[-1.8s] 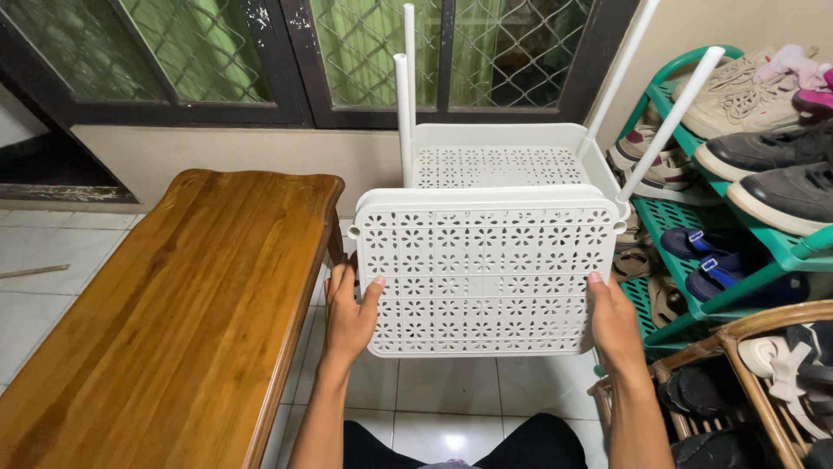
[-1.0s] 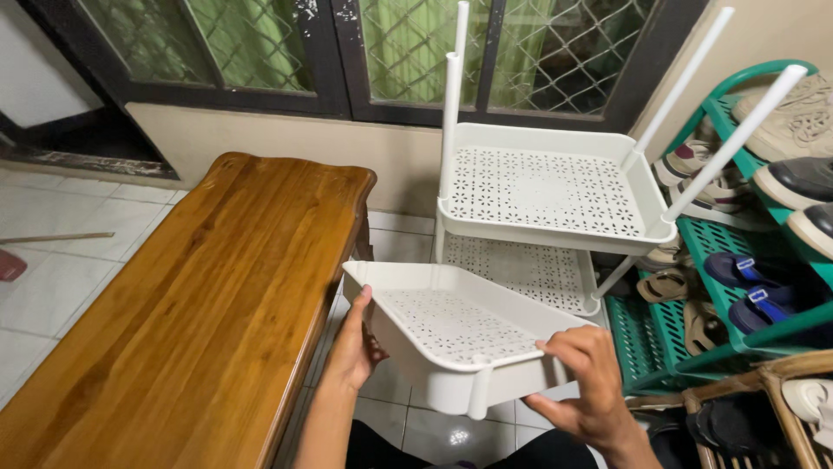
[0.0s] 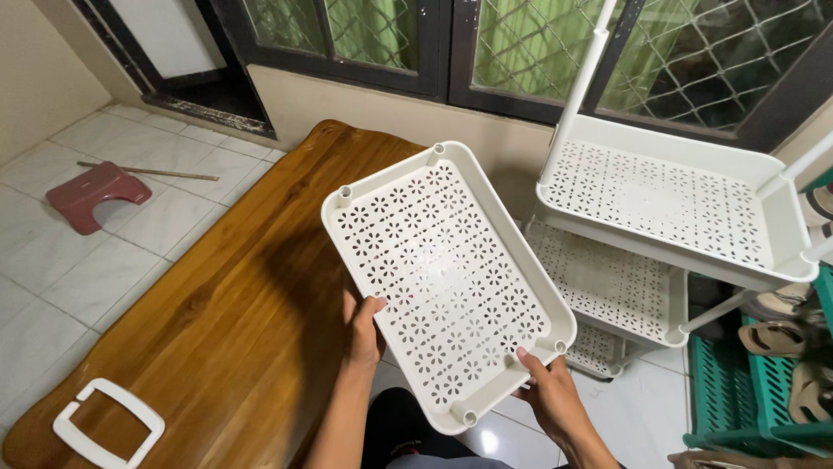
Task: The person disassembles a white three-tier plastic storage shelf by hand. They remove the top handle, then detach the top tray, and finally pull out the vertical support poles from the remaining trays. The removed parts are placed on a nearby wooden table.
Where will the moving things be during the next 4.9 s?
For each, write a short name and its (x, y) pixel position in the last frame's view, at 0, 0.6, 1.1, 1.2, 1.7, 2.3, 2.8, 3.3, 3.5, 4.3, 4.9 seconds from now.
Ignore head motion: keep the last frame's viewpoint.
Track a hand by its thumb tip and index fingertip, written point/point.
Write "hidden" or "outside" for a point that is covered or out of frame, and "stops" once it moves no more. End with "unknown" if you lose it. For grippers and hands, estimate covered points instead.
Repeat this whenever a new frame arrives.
white perforated plastic tray: (442, 284) (419, 251) (416, 247) (421, 258) (401, 276) (377, 252) (361, 240) (356, 195) (354, 190) (347, 175) (343, 167)
left hand: (379, 301)/(368, 265) (344, 278)/(334, 283) (340, 264)/(353, 253) (346, 260)/(355, 255) (321, 252)/(329, 234) (365, 303)/(313, 283) (353, 290)/(315, 284) (357, 236)/(319, 229) (354, 227)/(313, 225) (343, 207)/(306, 203) (357, 213)/(338, 193)
right hand: (523, 352)/(528, 338) (496, 328)/(505, 314) (492, 335)/(438, 356) (484, 337)/(432, 368) (478, 326)/(452, 328) (454, 305)/(476, 282) (412, 311)/(448, 276) (392, 249)/(429, 223) (387, 239)/(418, 216) (377, 216)/(406, 196) (375, 214)/(380, 194)

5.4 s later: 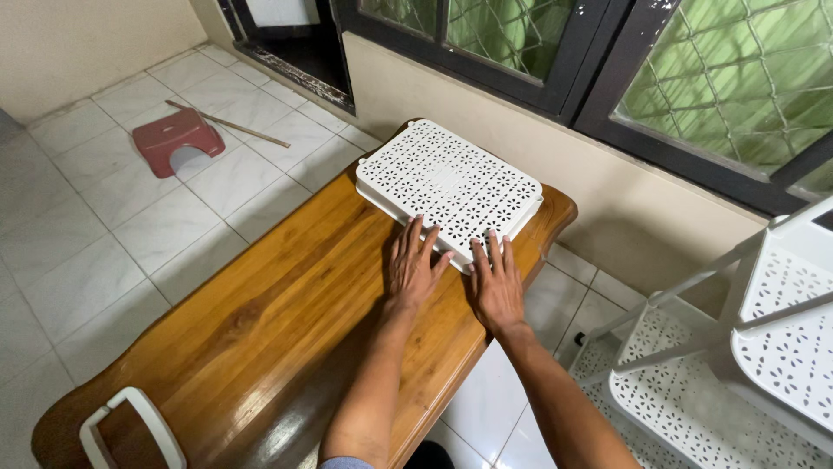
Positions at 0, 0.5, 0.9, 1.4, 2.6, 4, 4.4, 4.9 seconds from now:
white plastic support pole: (807, 306) (807, 306) (807, 306) (807, 306) outside outside outside outside
left hand: (451, 253)/(436, 224) (452, 252)/(436, 222) (445, 252)/(432, 223) (488, 273)/(482, 259) (794, 304)/(789, 284) outside outside outside
right hand: (469, 268)/(476, 240) (469, 267)/(478, 238) (469, 275)/(486, 241) (660, 398)/(685, 380) outside (811, 358)/(809, 337) (728, 316)/(748, 310) (737, 314)/(759, 322)

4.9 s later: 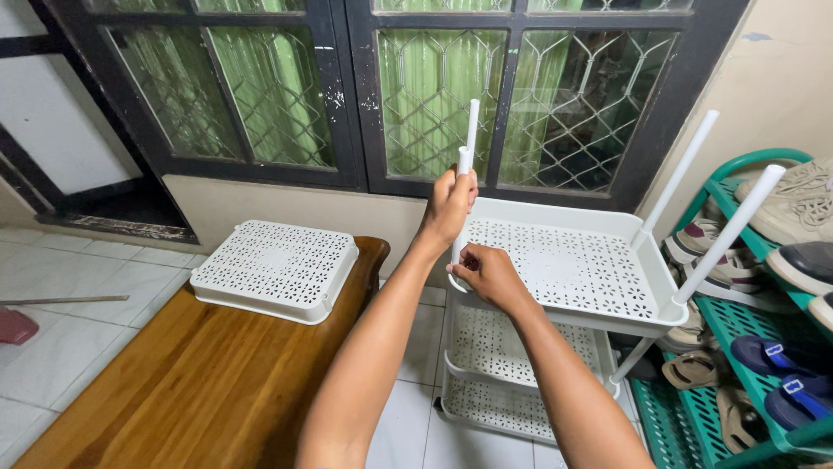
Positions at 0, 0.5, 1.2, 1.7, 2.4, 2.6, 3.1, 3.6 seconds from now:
left hand: (470, 174)/(473, 188) (465, 187)/(466, 177) (463, 198)/(466, 188) (462, 203)/(462, 194) (462, 209)/(458, 198) (459, 212)/(461, 199) (461, 216)/(461, 205) (462, 215)/(453, 207)

